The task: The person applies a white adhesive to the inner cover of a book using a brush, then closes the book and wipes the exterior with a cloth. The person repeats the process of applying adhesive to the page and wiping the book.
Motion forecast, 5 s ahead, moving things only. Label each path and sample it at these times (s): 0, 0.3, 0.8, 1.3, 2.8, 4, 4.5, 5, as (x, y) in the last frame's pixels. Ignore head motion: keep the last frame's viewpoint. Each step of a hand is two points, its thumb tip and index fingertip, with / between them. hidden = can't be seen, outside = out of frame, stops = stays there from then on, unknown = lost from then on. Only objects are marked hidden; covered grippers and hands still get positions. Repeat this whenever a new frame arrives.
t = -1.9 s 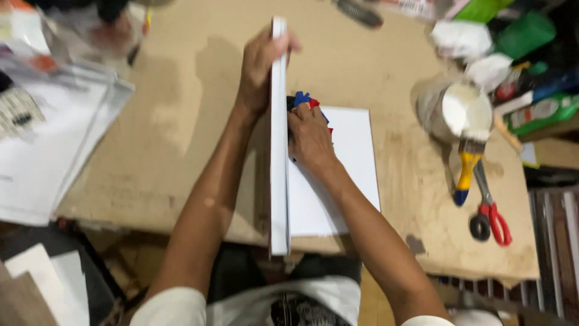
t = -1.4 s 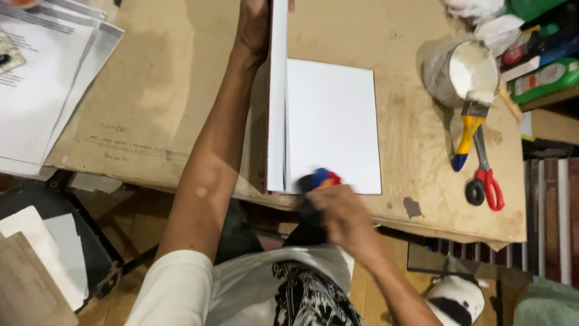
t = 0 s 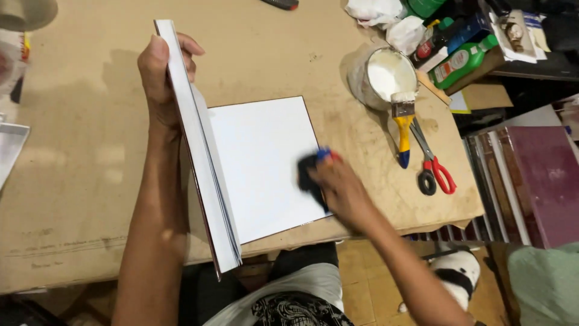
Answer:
maroon hardcover book: (233, 168) (227, 173) (228, 172) (242, 162) (229, 175) (269, 173) (217, 176) (189, 206)
multicolored cloth rag: (315, 174) (342, 224) (229, 119) (265, 191) (311, 139) (398, 216) stops
brush with yellow and blue handle: (404, 127) (404, 127) (404, 127) (404, 127) (404, 127) (404, 127) (438, 108) (419, 73)
left hand: (158, 41)/(199, 57) (138, 46)/(184, 61) (143, 47)/(195, 51) (165, 71)/(198, 81) (157, 47)/(196, 56) (272, 245)/(263, 210) (195, 254)/(201, 278) (145, 286)/(163, 294)
right hand: (320, 180)/(310, 172) (343, 231)/(335, 222) (228, 135)/(217, 130) (249, 217)/(245, 220) (321, 141)/(309, 131) (349, 155)/(345, 150) (446, 107)/(428, 104) (412, 67)/(421, 81)

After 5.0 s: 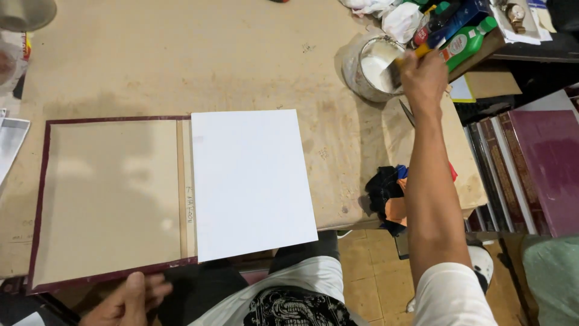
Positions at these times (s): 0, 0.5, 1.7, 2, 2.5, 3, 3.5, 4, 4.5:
maroon hardcover book: (185, 192) (184, 192) (187, 198) (187, 198) (187, 198) (186, 199) (180, 200) stops
brush with yellow and blue handle: (414, 57) (433, 60) (432, 71) (423, 75) (427, 75) (422, 85) (228, 206) (233, 249) (237, 158)
left hand: (141, 266)/(160, 276) (231, 210)/(211, 179) (276, 261)/(269, 246) (274, 263)/(271, 243) (271, 260)/(270, 241) (261, 260)/(266, 253) (258, 258)/(261, 259) stops
right hand: (407, 51)/(417, 65) (436, 50)/(431, 56) (451, 66)/(432, 79) (433, 59)/(429, 75) (441, 75)/(433, 78) (432, 87)/(422, 88) (236, 209)/(238, 213) (234, 240)/(233, 246) (244, 167)/(244, 158)

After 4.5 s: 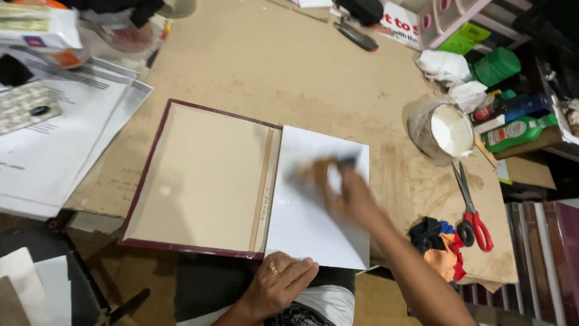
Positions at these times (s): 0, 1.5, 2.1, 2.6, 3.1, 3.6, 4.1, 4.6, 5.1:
brush with yellow and blue handle: (318, 168) (392, 124) (378, 140) (283, 271) (296, 259) (346, 187) (341, 181) (329, 171) (334, 176)
left hand: (311, 265)/(315, 266) (310, 261)/(317, 260) (308, 263)/(317, 261) (249, 227)/(261, 215) (284, 142)/(295, 150) (290, 154)/(296, 153) stops
right hand: (322, 178)/(326, 169) (378, 134)/(381, 131) (364, 145)/(367, 137) (292, 267)/(285, 257) (303, 262)/(293, 256) (329, 204)/(323, 193) (328, 192)/(321, 190) (327, 180)/(320, 185) (330, 183)/(322, 184)

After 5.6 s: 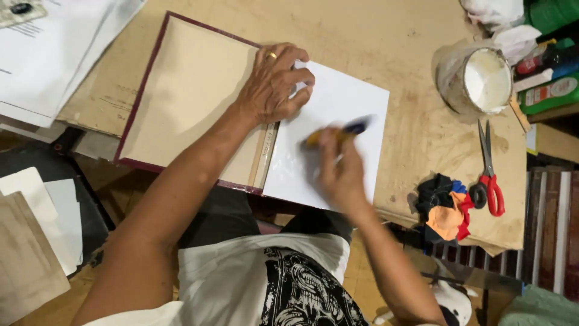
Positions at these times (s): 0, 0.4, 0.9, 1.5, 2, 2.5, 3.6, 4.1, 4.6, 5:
maroon hardcover book: (258, 116) (259, 116) (259, 116) (260, 118) (261, 117) (260, 118) (271, 118) (269, 125) stops
brush with yellow and blue handle: (333, 135) (354, 118) (368, 124) (361, 126) (422, 181) (441, 217) (390, 138) (425, 79) (403, 58) (325, 42)
left hand: (305, 91)/(309, 88) (306, 92)/(308, 89) (305, 92)/(308, 88) (305, 89)/(309, 88) (308, 90)/(310, 88) (304, 78)/(310, 86) (291, 210)/(290, 190) stops
right hand: (329, 146)/(319, 150) (340, 127)/(329, 129) (355, 132)/(345, 134) (347, 134)/(340, 136) (394, 173)/(374, 182) (437, 218)/(424, 216) (397, 142)/(389, 143) (410, 94)/(407, 88) (382, 80)/(384, 72) (325, 58)/(315, 58)

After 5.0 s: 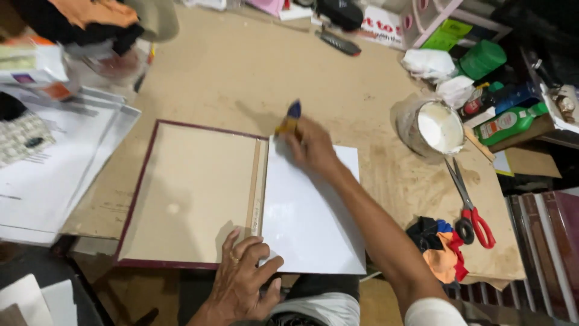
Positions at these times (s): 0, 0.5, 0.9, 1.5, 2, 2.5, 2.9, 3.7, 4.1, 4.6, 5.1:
maroon hardcover book: (249, 201) (248, 200) (248, 202) (244, 200) (246, 196) (249, 195) (252, 195) (242, 199) (236, 200) (237, 201) (232, 203)
brush with yellow and blue handle: (289, 124) (378, 136) (348, 151) (289, 242) (354, 290) (385, 272) (353, 242) (260, 157) (273, 137) (276, 211) (290, 195)
left hand: (278, 281)/(279, 262) (280, 280)/(281, 263) (281, 280)/(280, 260) (267, 200)/(271, 197) (289, 205)/(282, 208) (304, 266)/(298, 257) (310, 288)/(301, 266) (216, 193)/(221, 175) (214, 194)/(219, 178) (215, 192)/(219, 181) (210, 195)/(215, 181)
right hand: (291, 137)/(282, 138) (363, 149)/(364, 147) (329, 159)/(331, 153) (291, 276)/(286, 273) (351, 292)/(343, 291) (374, 274)/(365, 267) (346, 244)/(337, 239) (266, 166)/(258, 159) (274, 166)/(270, 148) (268, 223)/(267, 220) (279, 204)/(283, 189)

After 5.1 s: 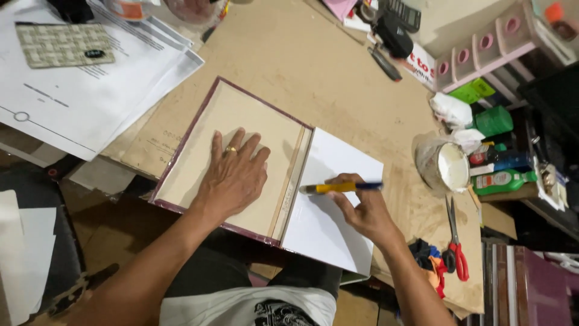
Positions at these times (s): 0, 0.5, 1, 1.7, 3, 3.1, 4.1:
brush with yellow and blue handle: (338, 187) (295, 189) (318, 113) (335, 181) (345, 110) (328, 145) (466, 230)
left hand: (263, 165)/(266, 154) (262, 165)/(267, 152) (256, 167)/(265, 155) (255, 166)/(266, 153) (255, 167)/(265, 152) (254, 168)/(265, 152) (214, 132)/(205, 132)
right hand: (326, 193)/(334, 180) (307, 199)/(299, 193) (310, 128)/(319, 123) (319, 196)/(318, 187) (331, 128)/(334, 121) (327, 162)/(329, 152) (455, 228)/(459, 225)

